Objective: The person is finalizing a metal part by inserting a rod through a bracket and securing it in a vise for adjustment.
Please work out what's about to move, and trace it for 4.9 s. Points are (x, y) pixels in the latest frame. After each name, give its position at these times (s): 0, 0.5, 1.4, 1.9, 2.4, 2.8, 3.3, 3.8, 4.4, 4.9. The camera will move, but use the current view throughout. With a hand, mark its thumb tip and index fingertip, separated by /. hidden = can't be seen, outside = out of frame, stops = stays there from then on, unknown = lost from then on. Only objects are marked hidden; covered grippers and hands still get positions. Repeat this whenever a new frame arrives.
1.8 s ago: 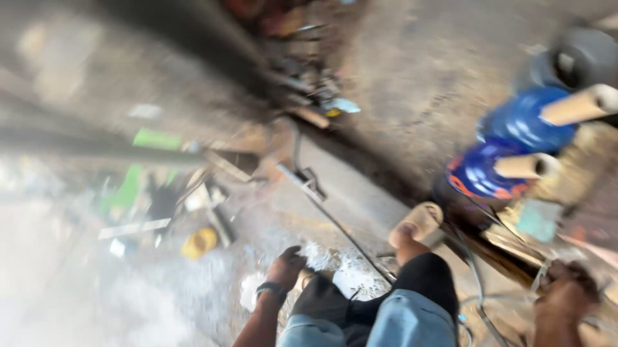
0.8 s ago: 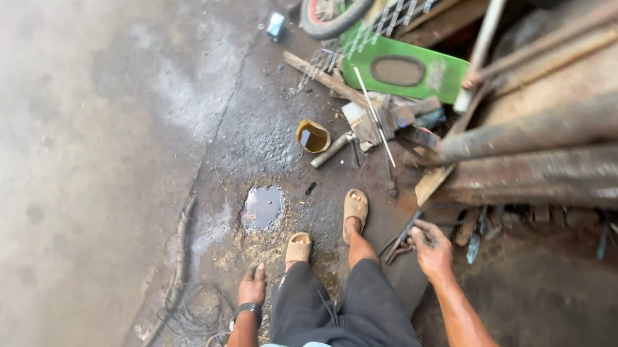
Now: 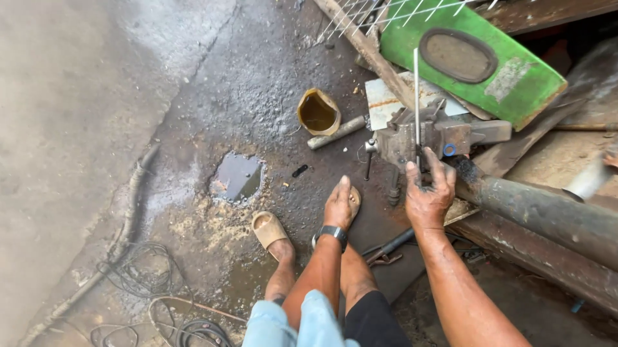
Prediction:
steel rod with black bracket: (417, 123) (417, 126) (420, 141) (397, 222) outside outside outside hidden outside outside
left hand: (348, 177)/(346, 181) (370, 161)/(369, 165) (274, 65)/(299, 74) (333, 282)/(336, 241) unknown
right hand: (413, 165)/(430, 151) (412, 158)/(426, 148) (417, 152)/(424, 149) (392, 238)/(396, 238) outside outside outside unknown

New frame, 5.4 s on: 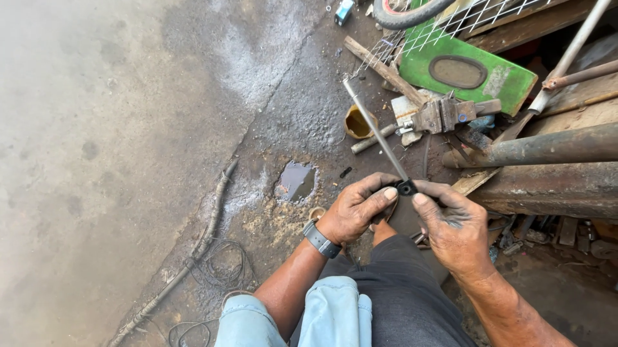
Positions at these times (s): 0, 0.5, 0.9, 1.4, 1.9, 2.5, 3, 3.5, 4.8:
steel rod with black bracket: (406, 184) (442, 168) (450, 200) (436, 197) (419, 193) (386, 203) (388, 222) (376, 236) (402, 222)
left hand: (394, 191)/(402, 187) (444, 191)/(432, 169) (449, 216)/(447, 198) (433, 206)/(433, 189) (388, 191)/(387, 185) (380, 209)/(387, 200) (388, 232)/(390, 216) (380, 249)/(380, 230) (399, 228)/(399, 220)
right hand: (416, 195)/(416, 185) (449, 186)/(450, 172) (455, 215)/(458, 200) (445, 205)/(445, 194) (433, 195)/(428, 189) (437, 229)/(443, 205) (422, 228)/(402, 211) (412, 239)/(394, 223) (406, 238)/(403, 231)

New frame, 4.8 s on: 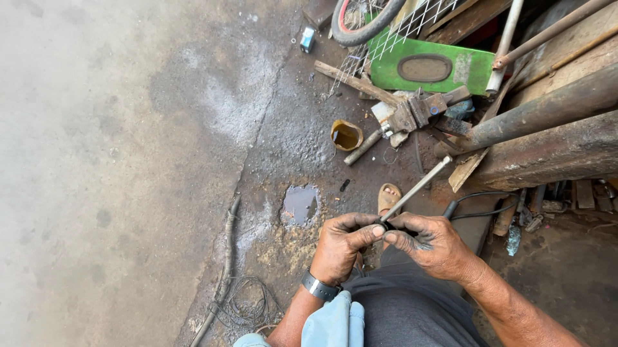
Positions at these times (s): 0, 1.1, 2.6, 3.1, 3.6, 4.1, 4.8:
steel rod with black bracket: (382, 223) (388, 200) (279, 178) (104, 277) (147, 269) (188, 248) (357, 190)
left hand: (381, 229)/(381, 222) (378, 207)/(381, 197) (278, 197)/(277, 183) (112, 315)/(110, 288) (149, 288)/(165, 287) (193, 263)/(202, 262) (351, 198)/(353, 191)
right hand: (388, 237)/(386, 231) (395, 205)/(391, 215) (290, 180)/(286, 170) (121, 265)/(126, 256) (157, 266)/(161, 260) (199, 252)/(194, 243) (359, 191)/(361, 195)

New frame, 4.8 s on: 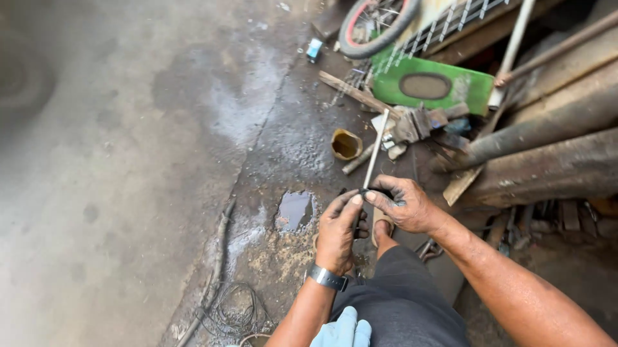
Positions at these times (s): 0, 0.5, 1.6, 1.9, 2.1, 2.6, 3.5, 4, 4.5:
steel rod with black bracket: (364, 192) (408, 173) (433, 156) (429, 150) (432, 146) (425, 144) (419, 141) stops
metal vise handle: hidden hidden (390, 130) (390, 130) (390, 130) (377, 149) (396, 155) (381, 119) (384, 135)
left hand: (359, 199)/(360, 194) (407, 169)/(411, 174) (435, 151)/(435, 151) (430, 145)/(428, 149) (430, 139)/(431, 140) (384, 150)/(376, 144) (385, 149)/(378, 133) (399, 143)/(401, 136) (423, 134)/(426, 134)
right hand: (367, 192)/(368, 197) (423, 200)/(416, 203) (435, 168)/(440, 163) (432, 162)/(434, 156) (434, 155)/(436, 151) (429, 153)/(428, 150) (420, 148)/(423, 142) stops

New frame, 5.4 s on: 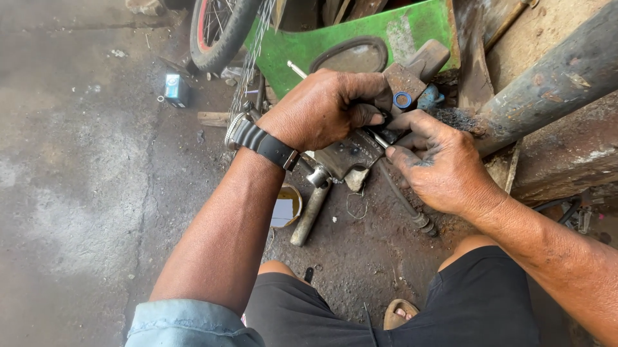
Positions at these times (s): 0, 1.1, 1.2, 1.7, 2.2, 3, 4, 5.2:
metal vise handle: (307, 168) (307, 168) (307, 168) (294, 140) (296, 155) (319, 182) (358, 209) (340, 194)
left hand: (385, 121)/(387, 108) (380, 119)/(382, 111) (373, 110)/(375, 92) (273, 143)/(277, 116) (304, 187)/(340, 183) (292, 172)/(327, 180) (401, 233)/(342, 203) (350, 185)/(349, 185)
right hand: (395, 149)/(387, 132) (383, 123)/(402, 136) (382, 122)/(405, 138) (381, 115)/(404, 134) (380, 118)/(400, 135) (380, 119)/(399, 134) (382, 122)/(396, 130) (378, 123)/(397, 123)

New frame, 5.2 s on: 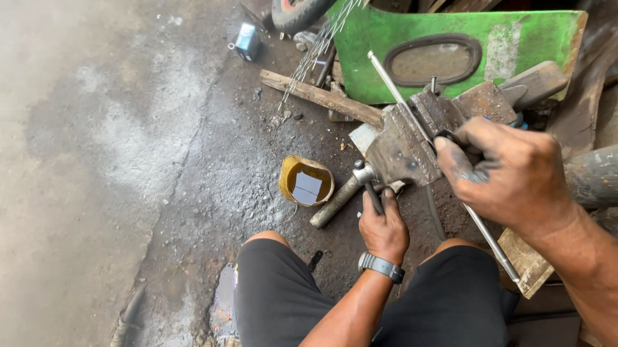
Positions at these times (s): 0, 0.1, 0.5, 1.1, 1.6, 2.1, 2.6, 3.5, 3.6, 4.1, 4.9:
steel rod with black bracket: (436, 154) (436, 150) (433, 147) (436, 152) (434, 170) (441, 156) (485, 210) (448, 246) (447, 249) (436, 271) (394, 309)
metal vise handle: (373, 196) (373, 193) (371, 198) (367, 182) (366, 198) (356, 157) (357, 182) stops
left hand: (386, 192)/(385, 191) (383, 186)/(389, 195) (380, 190)/(384, 191) (370, 197)/(395, 198) (360, 173)/(400, 207) (290, 208)/(362, 195) (490, 267)/(488, 220) (445, 265)/(443, 251) (440, 266)/(438, 256) (432, 283)/(430, 280) (395, 318)/(395, 298)
right hand: (442, 143)/(464, 150) (439, 135)/(462, 142) (439, 139)/(467, 158) (435, 130)/(459, 140) (436, 136)/(453, 129) (440, 127)/(461, 136) (507, 188)/(528, 211) (487, 247)/(472, 265) (483, 251)/(468, 264) (470, 278)/(477, 260) (407, 327)/(447, 320)

